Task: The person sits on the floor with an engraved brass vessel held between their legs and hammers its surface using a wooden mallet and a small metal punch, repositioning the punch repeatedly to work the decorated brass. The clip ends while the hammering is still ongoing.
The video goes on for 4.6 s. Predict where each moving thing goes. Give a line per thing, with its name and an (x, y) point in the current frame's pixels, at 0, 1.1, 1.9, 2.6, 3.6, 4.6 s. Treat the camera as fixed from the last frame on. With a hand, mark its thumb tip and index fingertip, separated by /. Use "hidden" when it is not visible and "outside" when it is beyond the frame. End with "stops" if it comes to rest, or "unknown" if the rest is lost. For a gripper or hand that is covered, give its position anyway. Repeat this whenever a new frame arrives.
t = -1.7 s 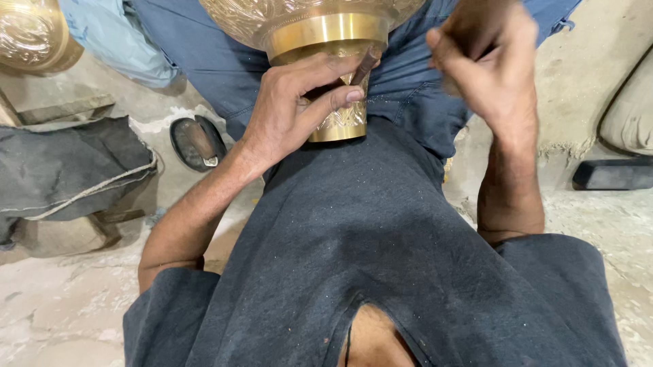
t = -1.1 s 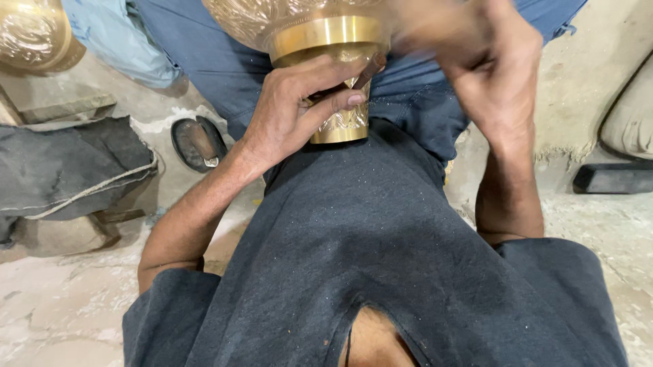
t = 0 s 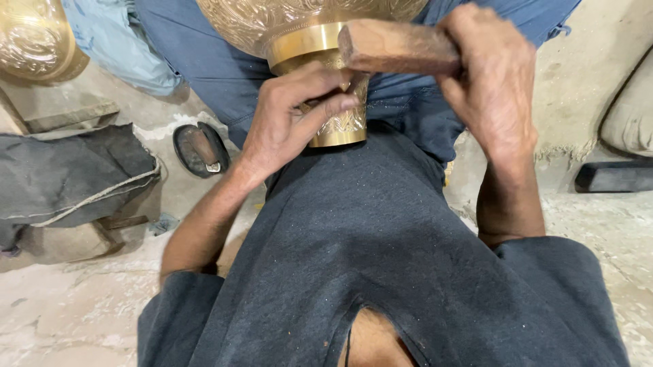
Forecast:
wooden mallet: (403, 48) (441, 9) (461, 8) hidden (426, 15) (403, 16)
small metal punch: (355, 82) (346, 63) (348, 59) (351, 59) (353, 58) (335, 70)
left hand: (351, 100)/(351, 76) (353, 92)/(341, 58) (354, 90)/(344, 57) (357, 89)/(346, 53) (357, 90)/(347, 56) (349, 95)/(332, 69)
right hand: (437, 62)/(453, 36) (451, 32)/(476, 13) (442, 24)/(467, 17) unknown

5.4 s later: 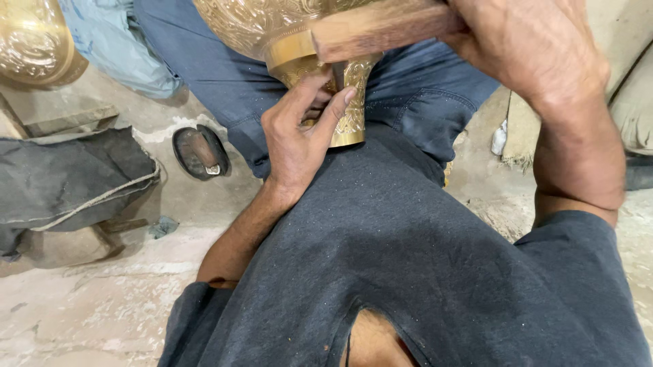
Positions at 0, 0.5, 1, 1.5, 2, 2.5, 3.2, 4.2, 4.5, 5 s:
wooden mallet: (388, 29) (386, 30) (391, 29) (426, 13) (456, 14) (454, 14) (455, 16) (398, 41) (452, 27) hidden
small metal punch: (339, 75) (341, 76) (344, 77) (346, 70) (346, 71) (348, 71) (348, 72) (351, 80) (322, 77) hidden
left hand: (349, 96)/(335, 71) (349, 96)/(334, 65) (352, 97)/(336, 64) (353, 96)/(340, 64) (353, 97)/(341, 63) (353, 96)/(341, 62) (353, 98)/(343, 66) (355, 102)/(345, 70) (333, 95)/(332, 71) unknown
right hand: (445, 23)/(462, 13) (441, 35)/(460, 20) (443, 27)/(457, 24) (430, 26)/(458, 23) (430, 36)/(457, 35) (434, 47)/(444, 34) (436, 46)/(444, 31) (443, 51)/(443, 14) (457, 56)/(477, 24) unknown

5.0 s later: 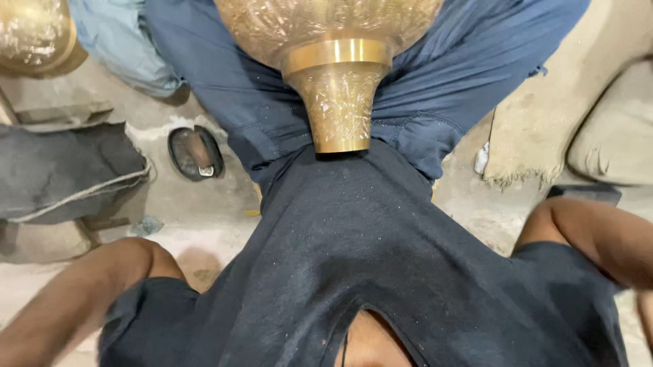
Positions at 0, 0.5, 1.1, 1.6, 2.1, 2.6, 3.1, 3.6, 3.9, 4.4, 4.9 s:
wooden mallet: hidden hidden (471, 44) (416, 49) (403, 51) (475, 48) (468, 49) (456, 48) (409, 53) (420, 47) (464, 48)
small metal punch: hidden hidden (311, 73) (340, 57) (358, 76) (358, 72) (358, 68) (361, 71) (361, 73) (364, 71) (367, 73)

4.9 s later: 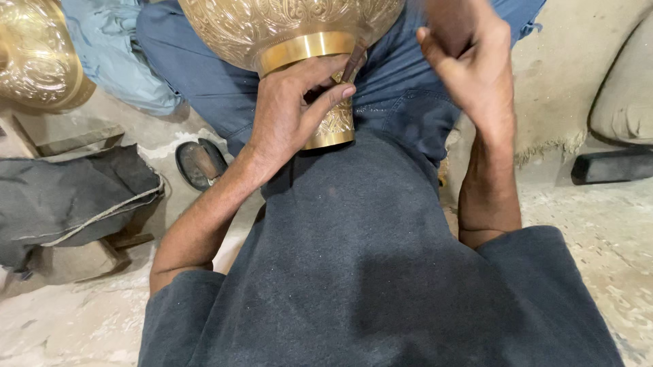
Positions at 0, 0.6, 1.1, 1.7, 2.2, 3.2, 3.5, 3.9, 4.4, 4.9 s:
wooden mallet: (452, 22) (399, 41) (404, 44) (471, 28) (468, 35) (447, 41) (403, 57) (402, 66) (407, 28) (387, 19)
small metal punch: (352, 64) (352, 67) (353, 69) (355, 65) (356, 66) (357, 71) (353, 77) (348, 84) (236, 21) (325, 38)
left hand: (351, 94)/(344, 64) (352, 92)/(348, 61) (351, 93)/(348, 62) (350, 93)/(350, 66) (351, 95)/(351, 68) (350, 99)/(351, 69) (351, 100)/(351, 70) (351, 101)/(355, 66) (269, 39)/(251, 9) (331, 57)/(324, 29)
right hand: (422, 36)/(452, 21) (420, 68)/(435, 46) (424, 63)/(434, 44) (430, 33)/(447, 32) (432, 48)/(448, 43) (423, 67)/(442, 44) (429, 69)/(443, 50) (425, 75)/(440, 51) (433, 56)/(444, 39) (416, 58)/(430, 3)

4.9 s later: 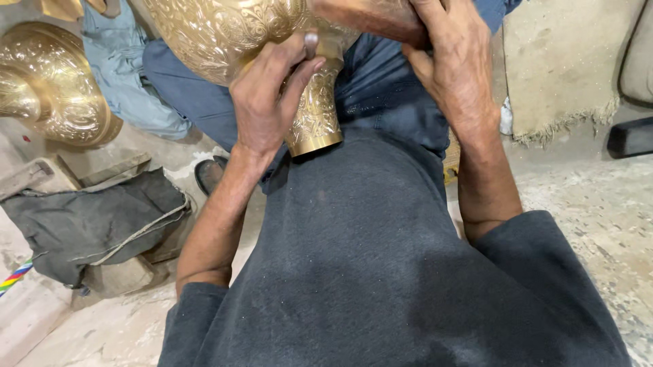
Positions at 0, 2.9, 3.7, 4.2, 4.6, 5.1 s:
wooden mallet: (372, 16) hidden hidden (450, 8) (407, 20) (452, 11)
small metal punch: (310, 46) hidden (327, 52) (330, 49) stops
left hand: (319, 63)/(307, 38) (323, 70)/(310, 49) (326, 67)/(316, 46) (332, 67)/(326, 37) (332, 65)/(325, 33) (333, 66)/(329, 32)

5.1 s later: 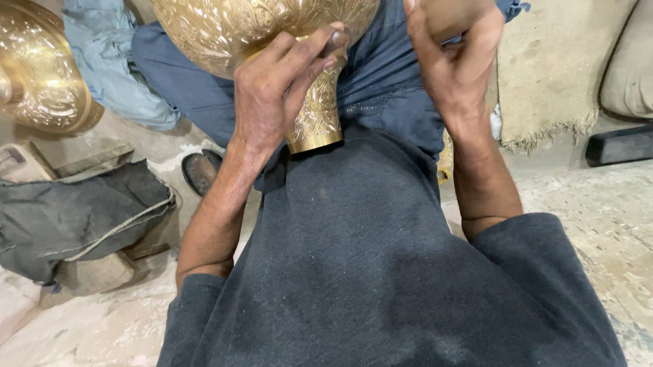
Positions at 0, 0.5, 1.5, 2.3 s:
wooden mallet: (452, 16) (450, 16) (377, 30) (448, 17)
right hand: (423, 26)/outside (420, 27)/(431, 2) (417, 29)/(430, 10) (418, 17)/outside

